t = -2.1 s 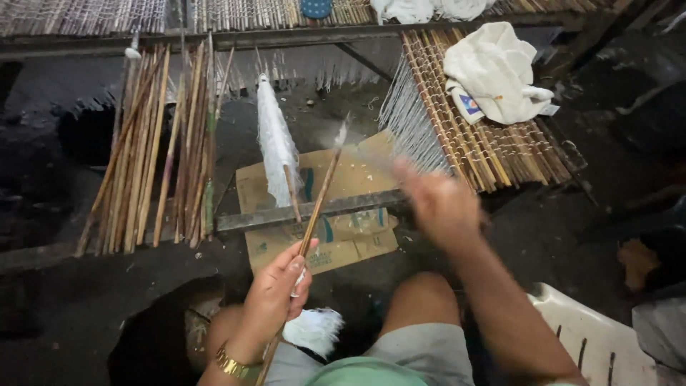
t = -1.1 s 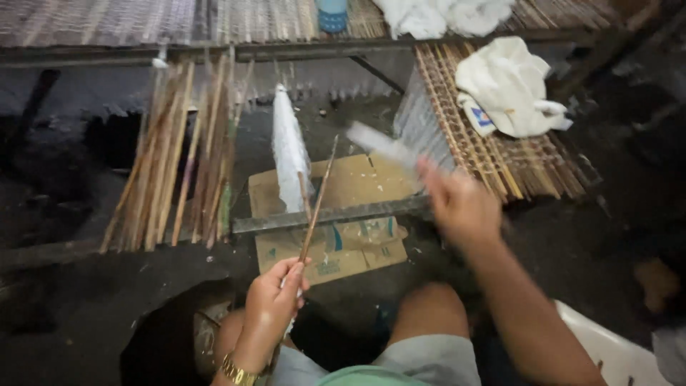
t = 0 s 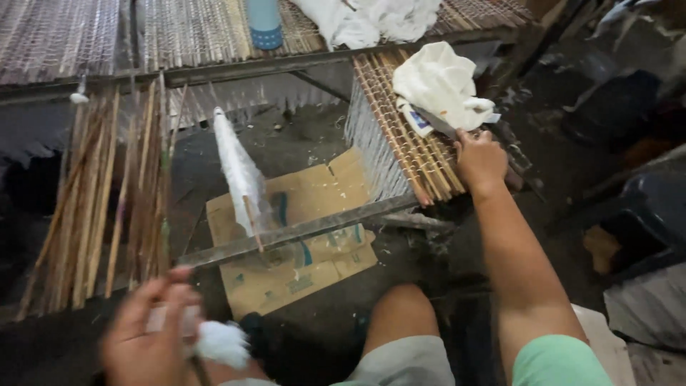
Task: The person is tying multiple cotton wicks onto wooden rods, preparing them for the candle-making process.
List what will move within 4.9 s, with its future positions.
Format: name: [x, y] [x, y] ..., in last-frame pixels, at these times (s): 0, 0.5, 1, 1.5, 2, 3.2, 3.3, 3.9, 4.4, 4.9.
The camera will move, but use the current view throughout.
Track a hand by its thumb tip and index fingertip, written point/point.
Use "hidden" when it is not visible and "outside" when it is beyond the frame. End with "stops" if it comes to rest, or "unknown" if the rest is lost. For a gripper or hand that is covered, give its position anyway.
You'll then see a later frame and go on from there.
long wooden rod: [184, 327] [175, 268] [345, 259] [257, 229] [225, 225] [239, 225] [236, 232] [251, 222] [232, 228] [223, 231]
bundle of white cotton wicks: [218, 341] [254, 288] [315, 286] [322, 250] [319, 270] [299, 264] [303, 264] [308, 268] [297, 269] [308, 273]
long knife: [452, 133] [453, 165] stops
left hand: [182, 290]/[173, 284] [171, 269]/[189, 262] [254, 273]/[271, 270] [318, 243]/[317, 234] [299, 241]/[305, 238] [259, 230]/[276, 236] [286, 234]/[287, 233] [279, 233]/[290, 236] [269, 239]/[278, 243] [290, 255]/[285, 249]
right hand: [456, 144]/[457, 135] [321, 303]/[308, 291] [319, 270]/[315, 253] [334, 216]/[326, 222] [315, 237]/[311, 224] [321, 222]/[315, 221] [319, 223]/[310, 224] [311, 232]/[309, 224] [306, 237]/[311, 233] [306, 237]/[306, 227]

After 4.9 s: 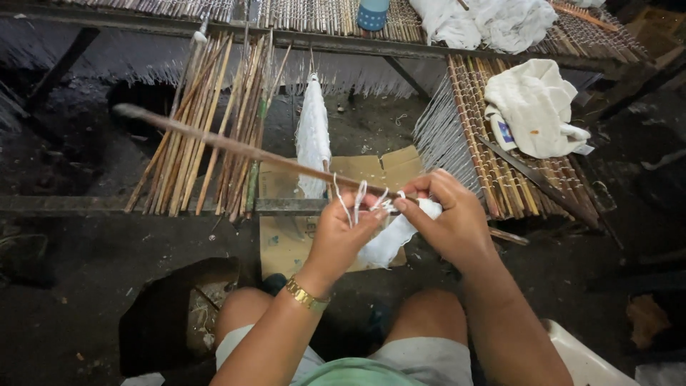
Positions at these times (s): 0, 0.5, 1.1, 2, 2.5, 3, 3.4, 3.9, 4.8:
long wooden rod: [327, 177] [331, 155] [336, 182] [353, 187] [349, 180] [350, 179] [348, 184] [344, 176] [397, 175]
bundle of white cotton wicks: [394, 236] [423, 232] [396, 243] [396, 245] [397, 237] [399, 238] [396, 244] [384, 245] [423, 221]
left hand: [381, 215]/[375, 209] [325, 286]/[312, 247] [402, 222]/[403, 217] [344, 201]/[338, 191] [353, 204]/[345, 191] [325, 195]/[312, 194] [335, 200]/[324, 195] [316, 181]/[327, 204] [256, 168]/[266, 161]
right hand: [401, 202]/[404, 194] [448, 191]/[440, 201] [415, 212]/[432, 219] [421, 203]/[392, 189] [417, 201]/[413, 193] [416, 200]/[417, 193] [417, 202]/[414, 197] [402, 203]/[398, 195] [448, 189]/[452, 184]

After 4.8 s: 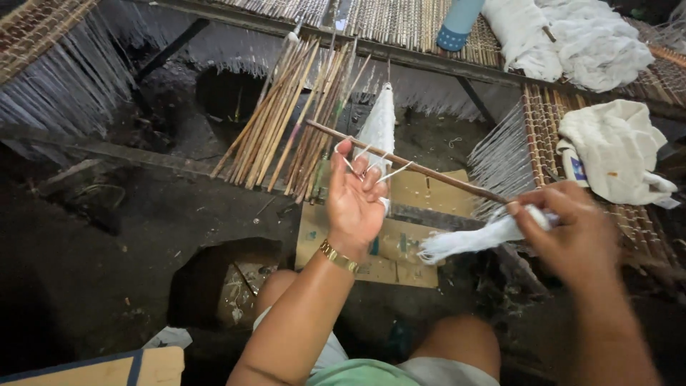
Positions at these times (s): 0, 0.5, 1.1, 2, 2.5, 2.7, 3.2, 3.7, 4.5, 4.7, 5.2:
long wooden rod: [466, 187] [458, 188] [446, 190] [401, 170] [389, 157] [404, 165] [386, 160] [406, 163] [406, 164] [391, 151] [426, 166]
bundle of white cotton wicks: [485, 236] [485, 240] [486, 247] [461, 239] [465, 234] [457, 238] [457, 232] [465, 240] [458, 242] [457, 239] [453, 230]
left hand: [339, 156]/[348, 152] [386, 222]/[393, 225] [369, 167]/[384, 153] [434, 201]/[443, 204] [460, 219]/[461, 221] [422, 185]/[436, 196] [452, 213]/[459, 210] [439, 206]/[432, 188] [409, 176]/[403, 173] [408, 172]/[424, 195] [351, 153]/[367, 140]

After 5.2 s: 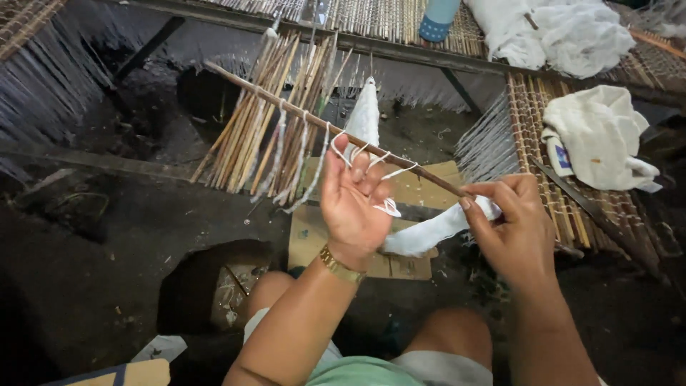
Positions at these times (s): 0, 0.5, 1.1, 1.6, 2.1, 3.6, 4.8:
long wooden rod: [407, 164] [448, 113] [421, 155] [396, 163] [328, 154] [281, 137] [270, 115]
bundle of white cotton wicks: [437, 228] [489, 221] [457, 231] [442, 223] [426, 233] [425, 243] [428, 236]
left hand: [329, 155]/[345, 141] [328, 230]/[337, 243] [411, 187]/[428, 148] [425, 200]/[433, 210] [407, 191]/[406, 187] [433, 218]/[419, 212] [413, 203]/[419, 203]
right hand: [463, 206]/[464, 190] [535, 163]/[546, 149] [491, 189]/[497, 178] [471, 199]/[462, 185] [464, 200]/[451, 193] [469, 192]/[449, 204] [443, 203]/[458, 205]

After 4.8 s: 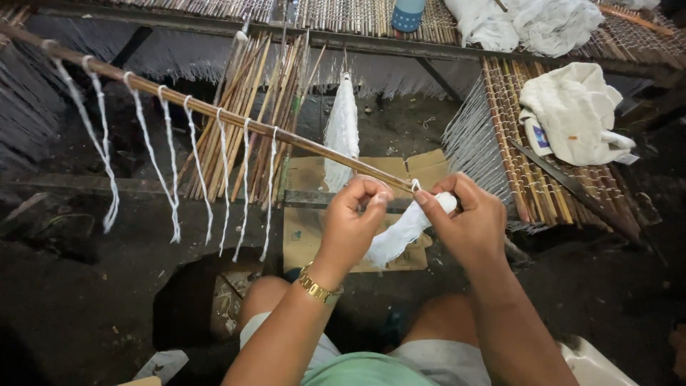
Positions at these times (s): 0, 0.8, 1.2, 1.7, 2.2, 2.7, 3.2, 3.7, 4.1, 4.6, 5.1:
long wooden rod: [236, 120] [249, 132] [243, 143] [243, 130] [250, 131] [257, 143] [259, 116] [287, 120] [302, 92] [244, 120] [245, 114]
bundle of white cotton wicks: [407, 228] [412, 232] [417, 229] [407, 220] [417, 219] [416, 216] [411, 219] [417, 208] [431, 207] [418, 217] [416, 222]
left hand: [389, 197]/[395, 196] [395, 200]/[402, 200] [398, 198]/[402, 197] [380, 187]/[386, 184] [422, 203]/[407, 205] [368, 179]/[372, 187] [340, 164]/[354, 182] [308, 162]/[325, 169] [346, 232]/[350, 239] [374, 169]/[405, 158] [400, 182]/[402, 186]
right hand: [420, 194]/[434, 195] [419, 198]/[439, 196] [435, 192]/[441, 193] [437, 192]/[432, 188] [431, 194]/[432, 184] [437, 196]/[443, 192] [431, 188]/[433, 184] [446, 177]/[455, 177] [477, 148]/[482, 147] [454, 185]/[442, 175] [449, 185]/[439, 174]

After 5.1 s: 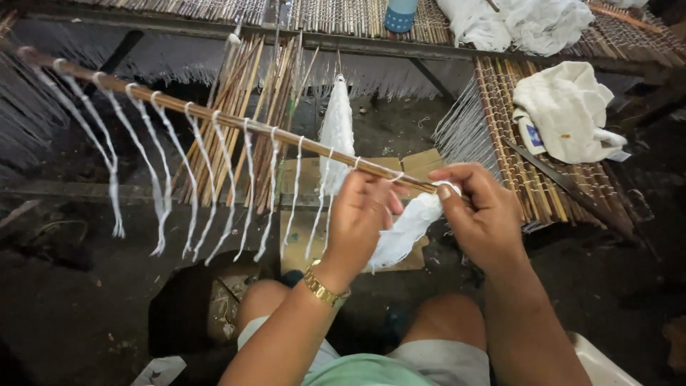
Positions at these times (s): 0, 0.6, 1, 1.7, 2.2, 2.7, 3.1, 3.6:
long wooden rod: [236, 121] [237, 122] [237, 127] [201, 168] [211, 176] [233, 125] [245, 125] [257, 98]
bundle of white cotton wicks: [409, 227] [414, 223] [400, 231] [385, 242] [418, 220] stops
left hand: [393, 186]/[395, 190] [409, 200]/[401, 210] [398, 194]/[396, 201] [317, 189]/[331, 185] [315, 200]/[328, 196] [409, 190]/[412, 183] [394, 182]/[402, 195] [389, 185]/[400, 196]
right hand: [442, 188]/[432, 178] [441, 187]/[429, 175] [438, 189]/[426, 178] [436, 201]/[428, 194] [421, 176]/[424, 163] [426, 203]/[418, 185] [440, 197]/[441, 186] [469, 188]/[443, 170]

